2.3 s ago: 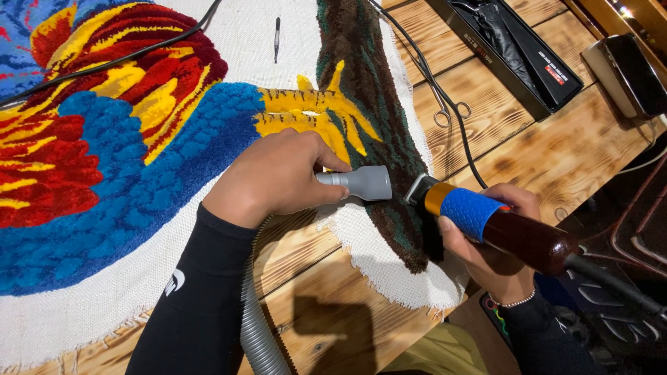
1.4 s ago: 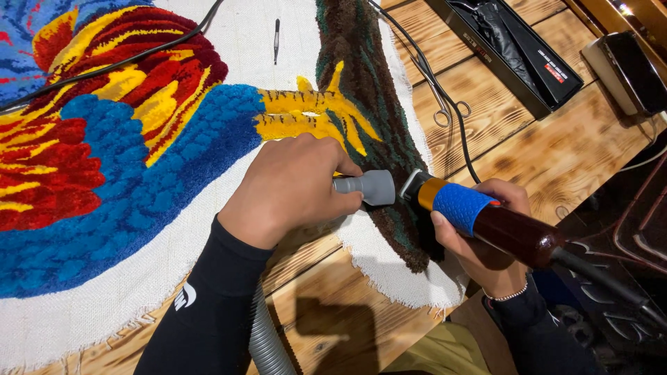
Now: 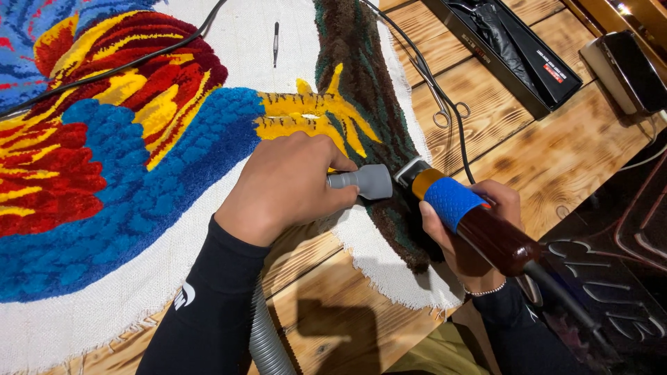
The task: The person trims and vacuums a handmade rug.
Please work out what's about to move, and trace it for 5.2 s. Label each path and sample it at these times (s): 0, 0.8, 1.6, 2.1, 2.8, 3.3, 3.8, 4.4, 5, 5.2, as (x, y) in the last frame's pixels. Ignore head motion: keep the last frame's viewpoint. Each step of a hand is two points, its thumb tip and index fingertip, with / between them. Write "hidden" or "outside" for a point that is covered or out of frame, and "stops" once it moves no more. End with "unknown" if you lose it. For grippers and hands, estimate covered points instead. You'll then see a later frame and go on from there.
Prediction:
electric rug trimmer with blue grip: (465, 215) (459, 226) (467, 230) (449, 230) (455, 222) (449, 224) (453, 216) (467, 212) (479, 192) (496, 173)
right hand: (424, 207)/(476, 189) (420, 216)/(451, 187) (419, 215)/(468, 197) (408, 216)/(453, 202) (413, 206)/(464, 196) (409, 206)/(458, 200) (412, 201)/(460, 193) (425, 202)/(468, 182) (438, 193)/(473, 164) (464, 180)/(496, 150)

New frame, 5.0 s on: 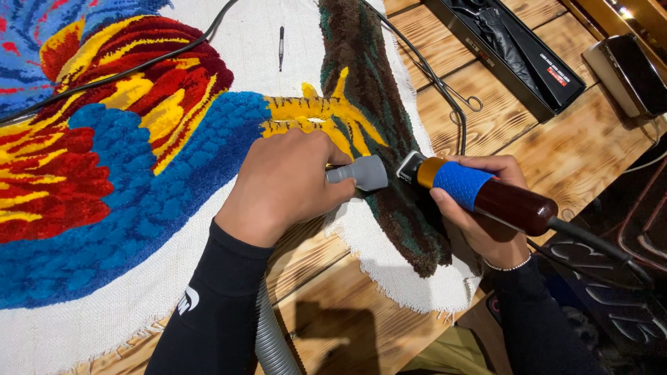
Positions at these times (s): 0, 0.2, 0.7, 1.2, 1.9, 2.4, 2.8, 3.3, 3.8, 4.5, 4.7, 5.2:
electric rug trimmer with blue grip: (475, 192) (491, 173) (487, 174) (481, 164) (486, 159) (475, 151) (493, 149) (481, 149) (470, 146) (485, 154) (480, 153) (520, 141)
grey vacuum nozzle with hose: (363, 173) (362, 174) (362, 172) (360, 171) (357, 172) (357, 172) (354, 172) (352, 171) (347, 169) (360, 173) (360, 174) (388, 197)
left hand: (347, 186)/(344, 170) (346, 184)/(342, 168) (344, 183)/(340, 167) (345, 185)/(338, 167) (340, 183)/(336, 167) (337, 181)/(333, 168) (335, 183)/(332, 168) (333, 180)/(332, 166) (329, 179)/(325, 164) (340, 181)/(342, 166) (341, 181)/(340, 164) (371, 202)/(372, 189)
right hand: (435, 193)/(468, 164) (460, 180)/(491, 151) (453, 182)/(483, 154) (451, 177)/(471, 146) (456, 177)/(473, 141) (449, 171)/(461, 132) (464, 168)/(480, 132) (452, 169)/(465, 132) (444, 168)/(456, 128) (461, 178)/(470, 139) (456, 178)/(464, 141) (500, 157)/(506, 127)

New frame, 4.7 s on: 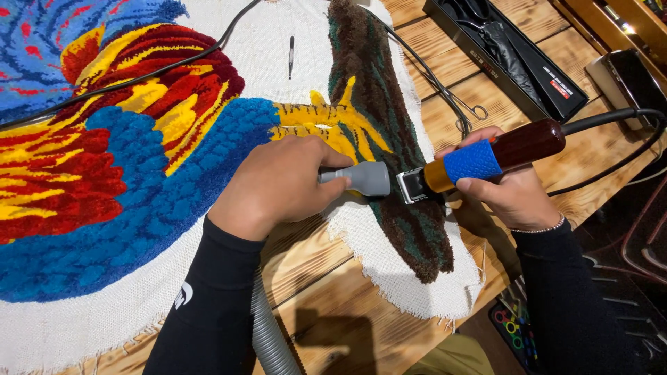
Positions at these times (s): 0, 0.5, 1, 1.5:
electric rug trimmer with blue grip: (482, 159) (521, 147) (514, 164) (484, 167)
grey vacuum nozzle with hose: (363, 179) (390, 201) (388, 224) (381, 211)
left hand: (344, 186)/(344, 169) (374, 207)/(375, 193) (372, 226)/(376, 211) (364, 218)/(366, 200)
right hand: (458, 183)/(466, 147) (502, 163)/(508, 133) (509, 170)/(500, 145) (483, 183)/(474, 147)

